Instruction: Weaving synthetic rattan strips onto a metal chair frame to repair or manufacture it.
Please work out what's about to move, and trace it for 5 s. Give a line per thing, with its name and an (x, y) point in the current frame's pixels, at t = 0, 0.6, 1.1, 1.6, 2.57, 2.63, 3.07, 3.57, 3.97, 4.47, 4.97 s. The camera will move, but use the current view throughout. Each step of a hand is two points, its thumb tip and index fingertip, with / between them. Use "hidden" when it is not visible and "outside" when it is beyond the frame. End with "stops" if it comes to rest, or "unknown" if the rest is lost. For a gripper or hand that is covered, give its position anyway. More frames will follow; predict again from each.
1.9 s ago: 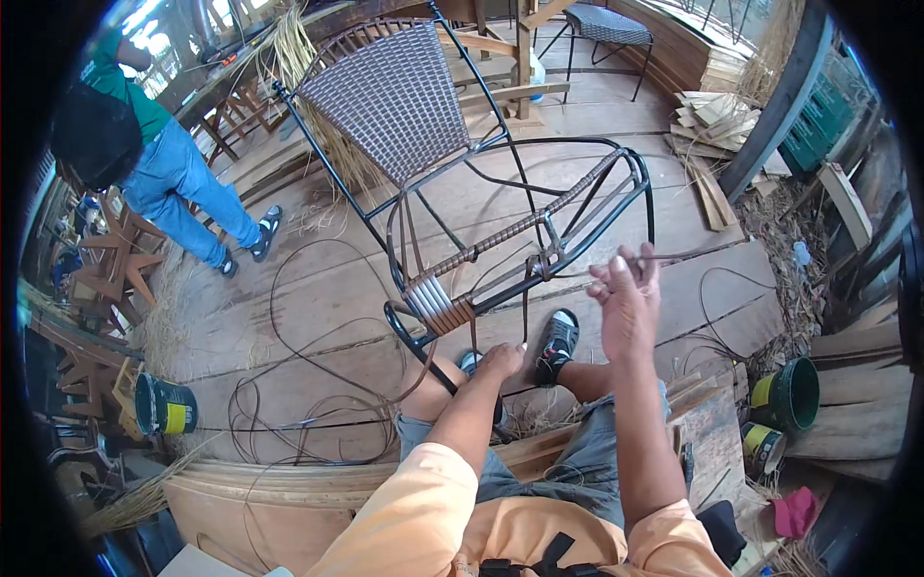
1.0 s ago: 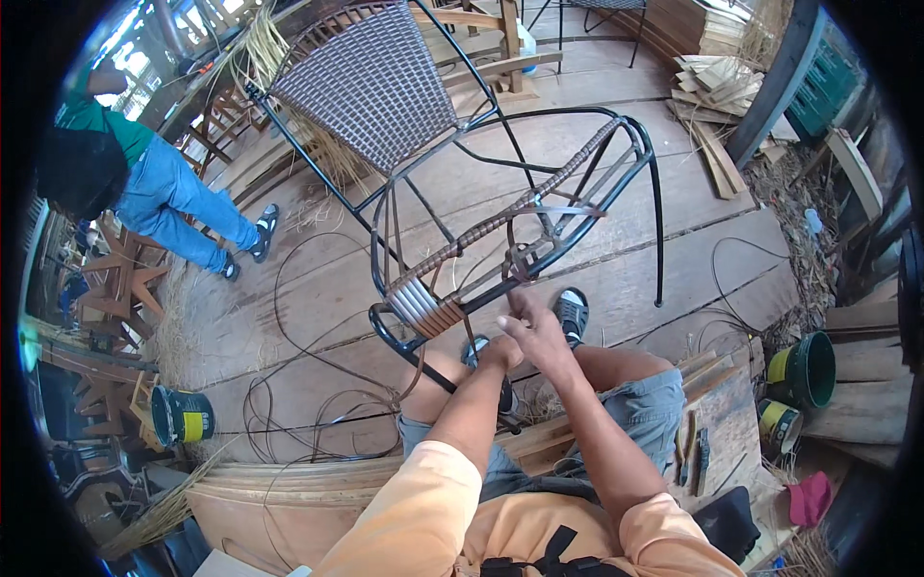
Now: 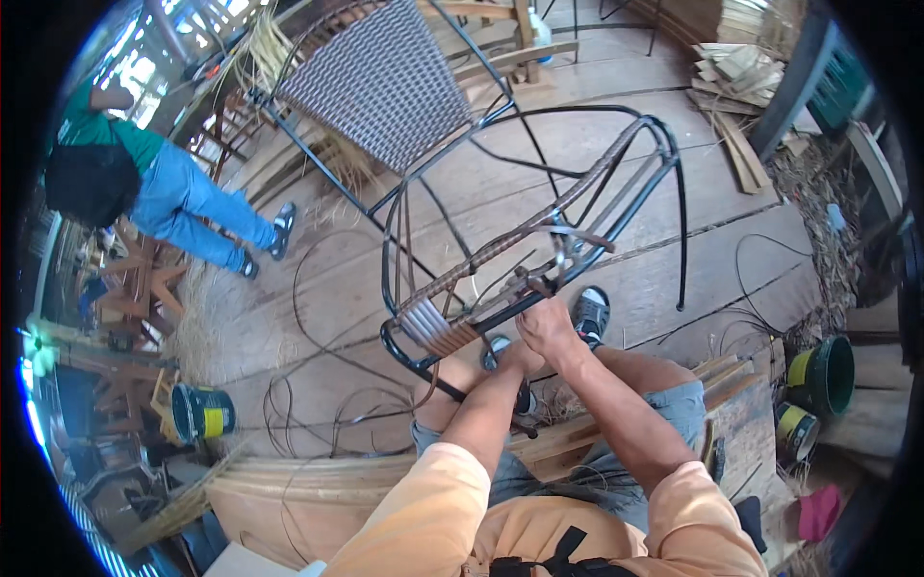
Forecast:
black metal chair frame with woven backrest: (462, 159) (462, 159) (462, 159) (462, 159) (515, 196) (461, 196) (476, 193) (461, 207) (474, 203) (474, 169) (477, 172)
long brown synthetic rattan strip: (537, 288) (595, 250) (584, 243) (561, 317) (533, 421) (500, 424) (518, 409) (570, 350) (563, 344) (515, 317) (349, 433)
left hand: (545, 355)/(537, 350) (549, 349)/(536, 344) (554, 357)/(540, 356) (551, 365)/(548, 362) (495, 372)/(490, 370) (490, 375)/(487, 370) (531, 352)/(526, 356) (542, 338)/(536, 345) (539, 335)/(537, 339) (565, 314)/(564, 311) (521, 405)/(516, 380)
right hand: (512, 315)/(520, 310) (594, 309)/(593, 301) (592, 284)/(589, 275) (570, 365)/(569, 366) (562, 306)/(558, 303) (542, 299)/(539, 296) (602, 284)/(599, 282) (604, 326)/(601, 324) (568, 319)/(565, 312) (574, 315)/(574, 293) (588, 312)/(591, 298)

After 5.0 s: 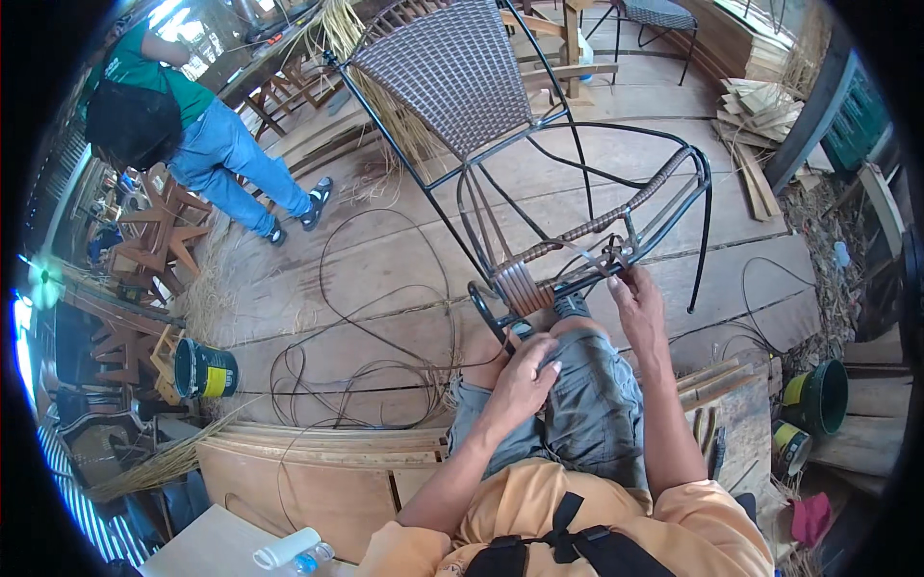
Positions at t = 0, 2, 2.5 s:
black metal chair frame with woven backrest: (527, 159) (569, 177) (569, 177)
long brown synthetic rattan strip: (383, 378) (583, 115) hidden
right hand: (614, 278)/(616, 269) (845, 329)/(842, 337) (678, 265)/(679, 257)

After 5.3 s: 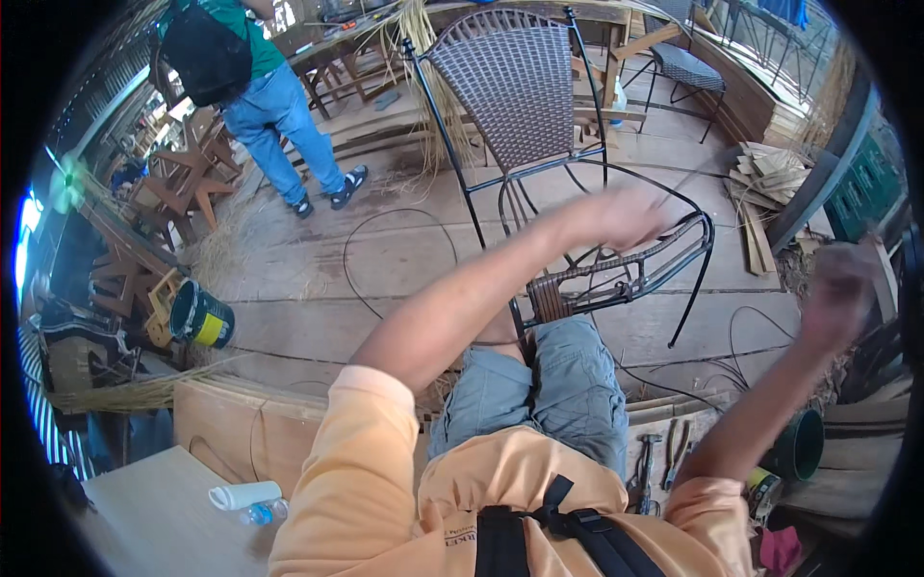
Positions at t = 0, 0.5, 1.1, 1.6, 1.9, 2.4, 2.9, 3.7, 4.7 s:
black metal chair frame with woven backrest: (556, 170) (556, 170) (556, 170) (556, 170) (556, 170) (588, 178) (604, 182) (591, 183) (574, 190)
long brown synthetic rattan strip: (679, 389) (666, 204) (628, 231) (729, 382) (784, 374) (721, 358) (716, 362) (712, 354) (627, 289)
left hand: (687, 215)/(654, 236) (672, 226)/(643, 242) (696, 201)/(674, 221) (648, 259)/(625, 262) unknown

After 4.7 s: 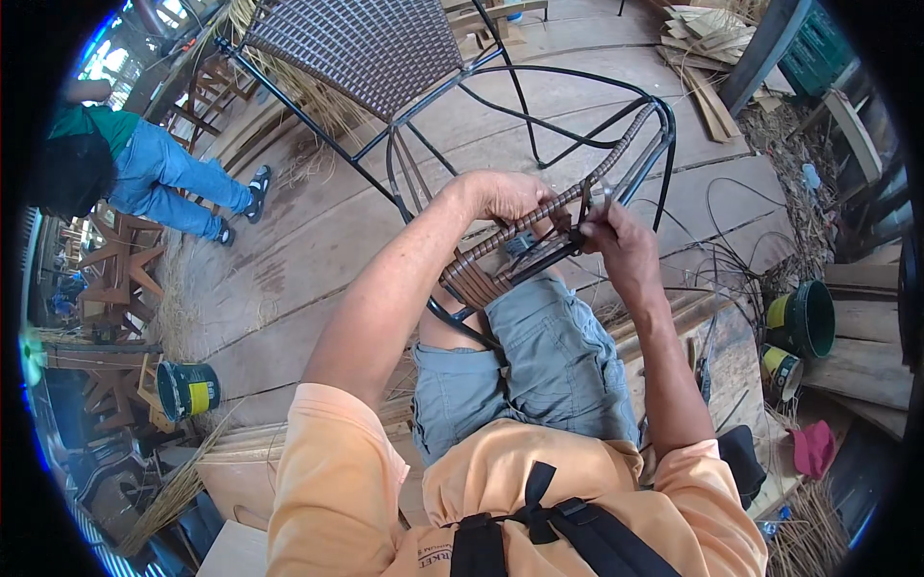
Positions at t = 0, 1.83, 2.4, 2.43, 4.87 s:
black metal chair frame with woven backrest: (462, 123) (431, 97) stops
long brown synthetic rattan strip: (577, 224) (256, 36) (331, 2) outside (280, 169)
left hand: (553, 239)/(564, 231) (252, 143)/(233, 89) (223, 69)/(254, 49) (343, 88)/(361, 61) (227, 168)/(257, 164)
right hand: (592, 228)/(594, 223) (312, 48)/(344, 102) (430, 77)/(458, 118) (415, 7)/(436, 64) (283, 192)/(305, 152)

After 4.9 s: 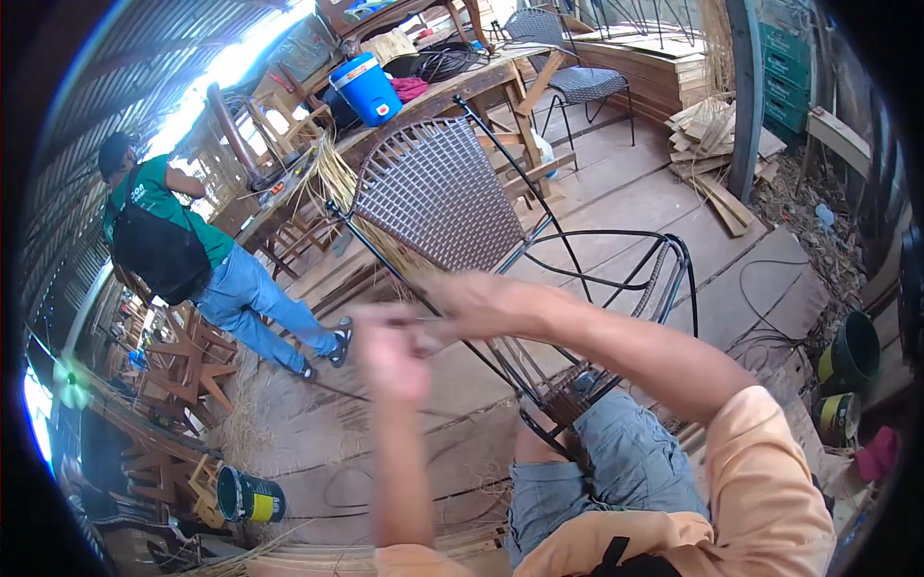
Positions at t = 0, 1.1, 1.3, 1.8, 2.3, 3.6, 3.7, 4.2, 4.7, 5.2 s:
black metal chair frame with woven backrest: (513, 260) (513, 260) (513, 260) (513, 260) (513, 260) (524, 284) (528, 284) (532, 277) (516, 275) (521, 275)
long brown synthetic rattan strip: (419, 329) (381, 532) (390, 355) (330, 336) (450, 321) (447, 487) (489, 486) (467, 478) (603, 344) (613, 348)
left hand: (369, 321)/(393, 322) (502, 366)/(519, 341) (242, 358)/(269, 358) (395, 339)/(408, 325) (515, 331)/(544, 344) (409, 352)/(406, 340) (511, 373)/(509, 352) (608, 394)/(614, 372) (583, 367)/(586, 342) (627, 409)/(630, 392)
right hand: (430, 345)/(439, 318) (329, 380)/(339, 366) (489, 372)/(479, 352) (412, 368)/(406, 339) (338, 267)/(363, 265) (632, 372)/(630, 358) (629, 372)/(629, 359) (633, 377)/(631, 372) (609, 351)/(613, 355) (616, 356)/(621, 363)

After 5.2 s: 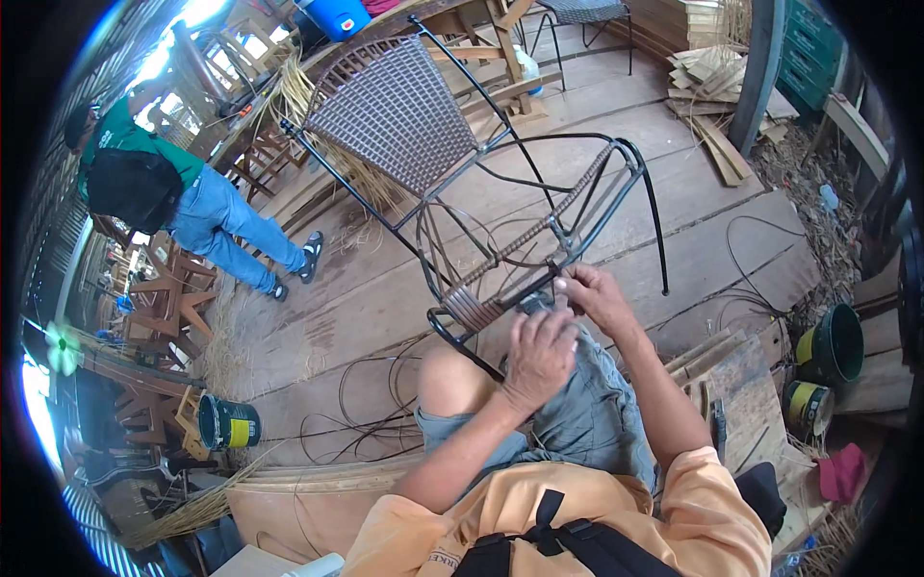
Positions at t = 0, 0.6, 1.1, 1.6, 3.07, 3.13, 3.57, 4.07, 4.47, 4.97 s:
long brown synthetic rattan strip: (556, 274) (576, 274) (599, 295) (597, 295) (653, 345) (622, 352) (626, 326) (663, 354) (685, 346) (673, 379)
left hand: (568, 345)/(571, 326) (570, 334)/(565, 321) (602, 303)/(609, 311) (628, 328)/(628, 323) (662, 437)/(665, 430) (664, 411)/(672, 404) (648, 336)/(662, 352) (674, 396)/(677, 392) (635, 296)/(646, 310) (648, 311)/(658, 306)
right hand: (561, 284)/(567, 293) (600, 278)/(600, 283) (623, 306)/(622, 304) (617, 300)/(625, 299) (651, 326)/(638, 333) (661, 356)/(657, 365) (657, 289)/(657, 301) (708, 343)/(710, 339) (779, 382)/(782, 387) (773, 400)/(773, 395)

